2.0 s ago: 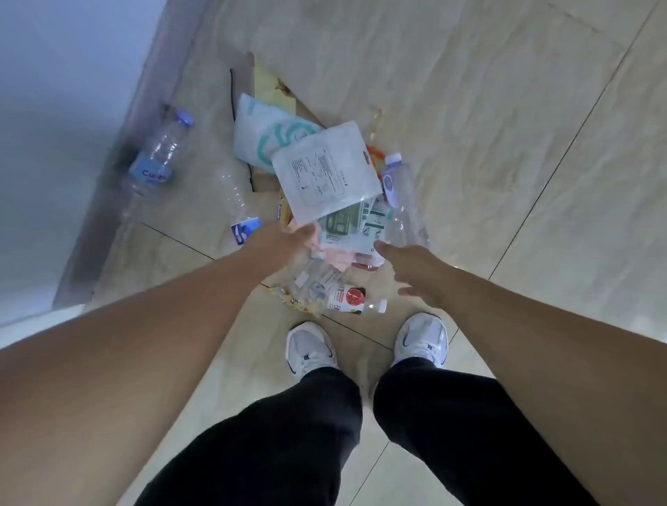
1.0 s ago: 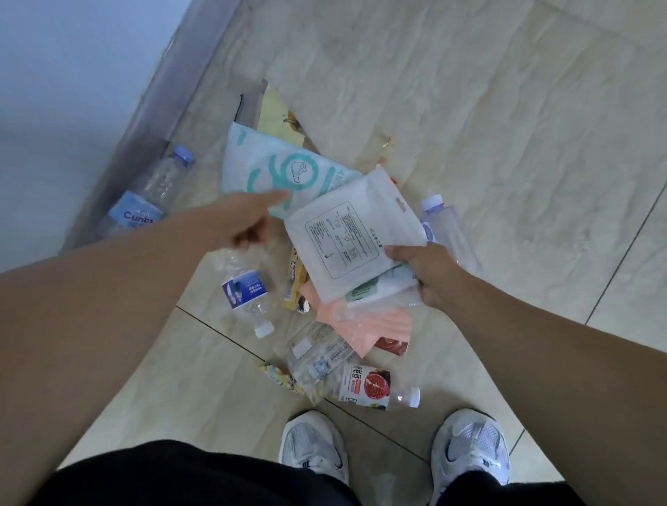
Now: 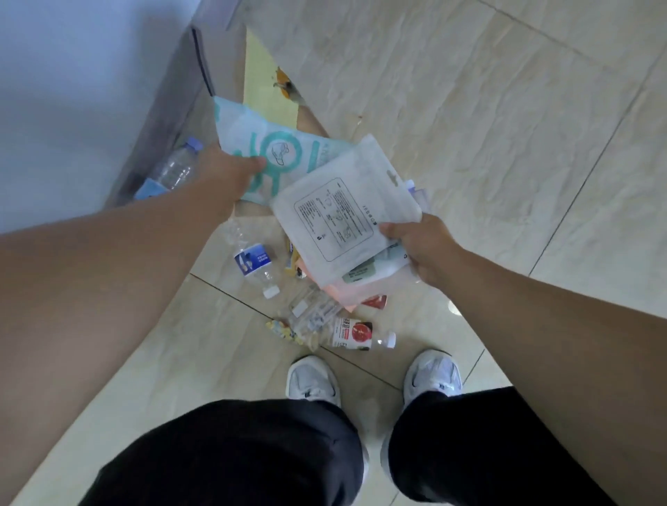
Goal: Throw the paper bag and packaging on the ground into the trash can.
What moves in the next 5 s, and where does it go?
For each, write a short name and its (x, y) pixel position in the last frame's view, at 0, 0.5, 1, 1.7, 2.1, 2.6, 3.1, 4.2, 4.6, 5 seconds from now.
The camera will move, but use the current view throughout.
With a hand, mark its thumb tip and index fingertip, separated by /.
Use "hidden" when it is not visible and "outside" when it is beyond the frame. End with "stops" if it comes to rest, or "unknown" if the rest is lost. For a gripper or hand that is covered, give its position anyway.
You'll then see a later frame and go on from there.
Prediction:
white plastic packaging pouches: (346, 214) (503, 192) hidden hidden hidden hidden outside outside outside outside
brown paper bag with teal-and-white packet: (269, 141) (97, 125) hidden hidden hidden hidden hidden outside outside outside
left hand: (267, 162)/(251, 158) (54, 202)/(7, 158) unknown
right hand: (375, 229)/(383, 223) outside unknown

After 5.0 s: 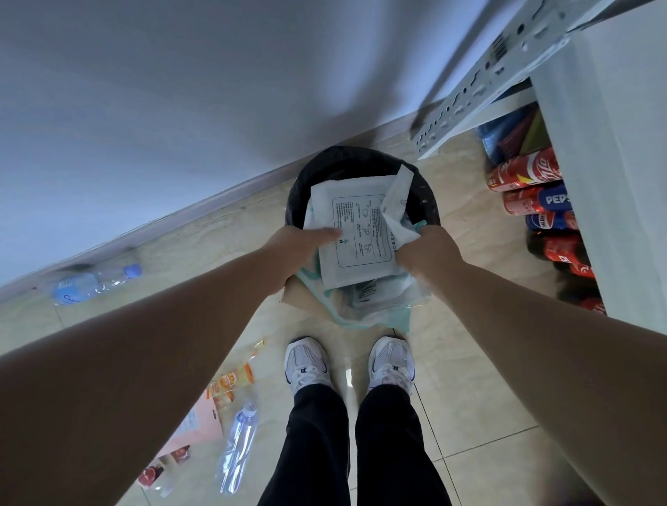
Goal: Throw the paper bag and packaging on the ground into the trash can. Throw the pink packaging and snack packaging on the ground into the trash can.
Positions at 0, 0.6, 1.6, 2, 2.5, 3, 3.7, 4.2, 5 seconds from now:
white plastic packaging pouches: (361, 232) (355, 222) (358, 249) (355, 246) (355, 240) stops
brown paper bag with teal-and-white packet: (336, 292) (343, 282) (345, 276) (349, 273) (368, 265) stops
small juice bottle with white-and-red label: (153, 478) (153, 478) (153, 478) (153, 478) (153, 478) (153, 478) (153, 478) (153, 478) (126, 481)
left hand: (340, 234)/(324, 241) (335, 238)/(332, 242) (346, 201)/(341, 220) (331, 235)/(332, 248) (209, 475)/(190, 435) outside outside outside (152, 451)/(123, 476)
right hand: (406, 254)/(406, 245) (376, 248)/(391, 240) (352, 215)/(360, 228) (366, 228)/(372, 253) (264, 426)/(302, 332) outside/(192, 499) outside (134, 486)/(149, 457) (225, 395)/(224, 373)

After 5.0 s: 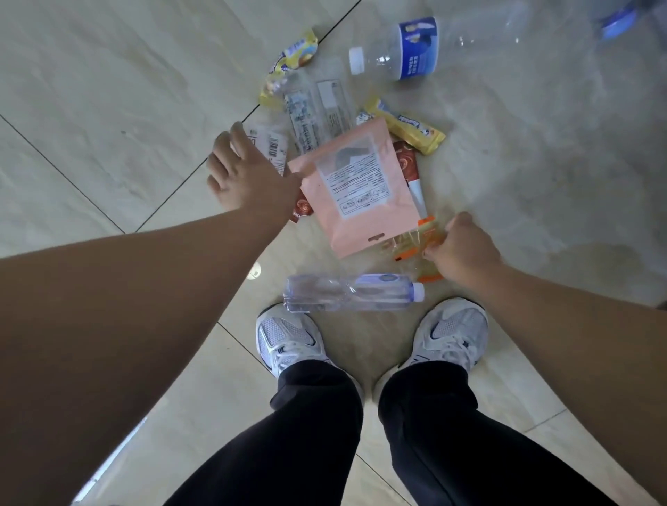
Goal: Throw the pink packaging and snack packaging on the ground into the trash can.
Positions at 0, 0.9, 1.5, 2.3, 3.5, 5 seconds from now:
pink pouch with clear wrapper: (354, 188) (363, 165) (352, 218) hidden outside outside
brown stick sachet with orange wrapper: (414, 193) (415, 179) (472, 185) hidden outside outside
small juice bottle with white-and-red label: (265, 151) (240, 167) stops
left hand: (306, 169)/(241, 130) (354, 157)/(334, 154) (337, 198)/(325, 202) unknown
right hand: (425, 249)/(450, 234) (406, 213)/(420, 208) (461, 222)/(458, 232) unknown

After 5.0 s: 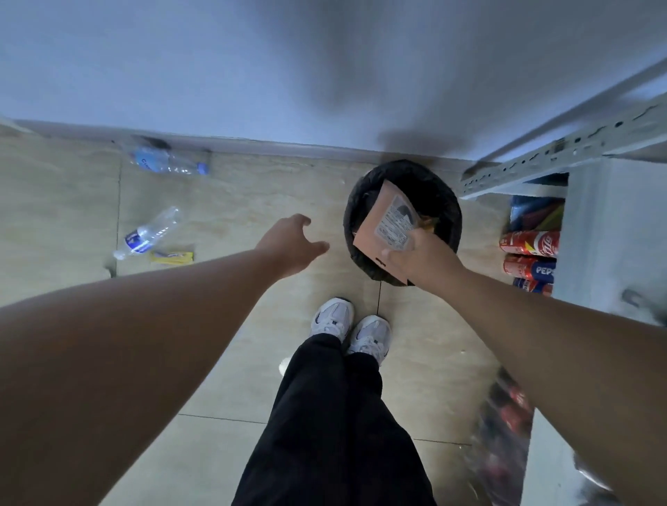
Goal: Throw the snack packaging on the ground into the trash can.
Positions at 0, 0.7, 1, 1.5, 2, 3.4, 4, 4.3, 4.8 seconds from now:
long yellow snack wrapper: (172, 257) (172, 257) (172, 257) (172, 257) (172, 257) (138, 264) (125, 271) (136, 271) (65, 285)
clear orange-edged snack wrapper: hidden (189, 303) (189, 303) (189, 303) (189, 303) (179, 306) (115, 287) (129, 284) (68, 299)
crumpled yellow snack wrapper: (109, 284) (109, 284) (109, 284) (109, 284) (109, 284) (109, 284) (103, 280) (115, 277) (71, 292)
left hand: (327, 243)/(305, 220) (139, 388)/(133, 379) (77, 412)/(84, 410) (49, 372)/(45, 394) (101, 319)/(102, 330) (171, 305)/(149, 301) (106, 288)/(94, 292) (118, 285)/(117, 293) (67, 295)/(70, 303)
right hand: (384, 250)/(403, 241) (160, 317)/(193, 267) (93, 330)/(124, 297) (70, 298)/(94, 285) (115, 273)/(123, 265) (148, 267)/(154, 268) (131, 273)/(135, 272) (141, 275)/(149, 272) (70, 293)/(85, 284)

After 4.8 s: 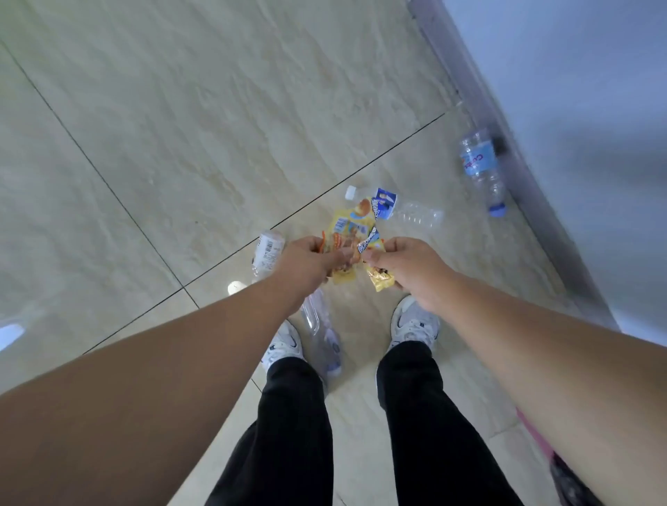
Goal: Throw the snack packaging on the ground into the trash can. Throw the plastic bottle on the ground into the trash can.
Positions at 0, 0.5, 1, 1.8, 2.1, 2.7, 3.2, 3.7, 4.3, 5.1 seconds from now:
long yellow snack wrapper: (373, 250) (386, 328) (522, 503) outside (604, 487) outside (664, 499) stops
clear orange-edged snack wrapper: (339, 245) (364, 328) outside outside (652, 503) (651, 481) stops
crumpled yellow snack wrapper: (344, 238) (369, 327) outside outside outside (653, 494) stops
left hand: (352, 252)/(339, 253) (392, 359)/(377, 343) outside outside outside outside outside/(557, 450) outside/(390, 476) (284, 468)/(253, 433) (311, 334)/(286, 307)
right hand: (359, 254)/(375, 256) (374, 371)/(399, 361) outside outside outside outside outside outside/(592, 435) (455, 365)/(471, 317) (389, 249)/(410, 227)

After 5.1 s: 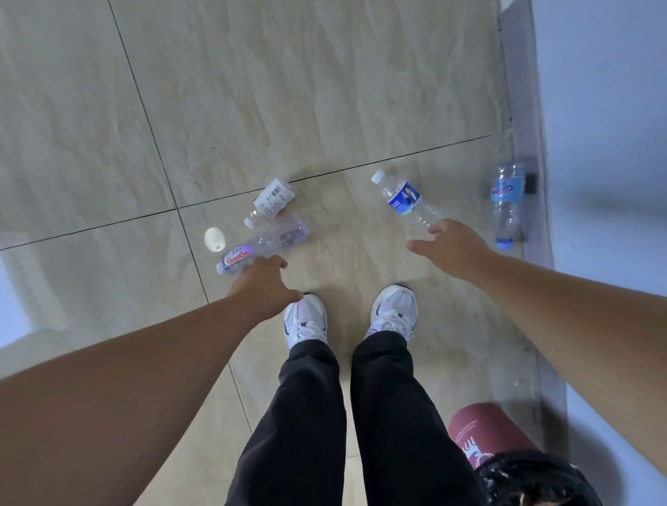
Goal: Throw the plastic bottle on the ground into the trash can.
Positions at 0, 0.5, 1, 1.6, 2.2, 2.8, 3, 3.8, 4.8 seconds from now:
clear bottle with purple-and-red label: (263, 245) (270, 244) (301, 246) (378, 271) outside outside outside outside outside
clear bottle with dark blue label: (410, 203) (402, 205) (390, 229) (423, 281) outside outside outside outside outside
left hand: (302, 295)/(283, 262) (245, 277)/(231, 251) (307, 282)/(284, 276) (383, 299)/(347, 311) outside/(449, 489) outside outside outside/(514, 483) outside/(518, 478)
right hand: (405, 240)/(429, 228) (405, 241)/(426, 221) (378, 261)/(396, 263) (398, 339)/(421, 359) outside outside outside outside outside

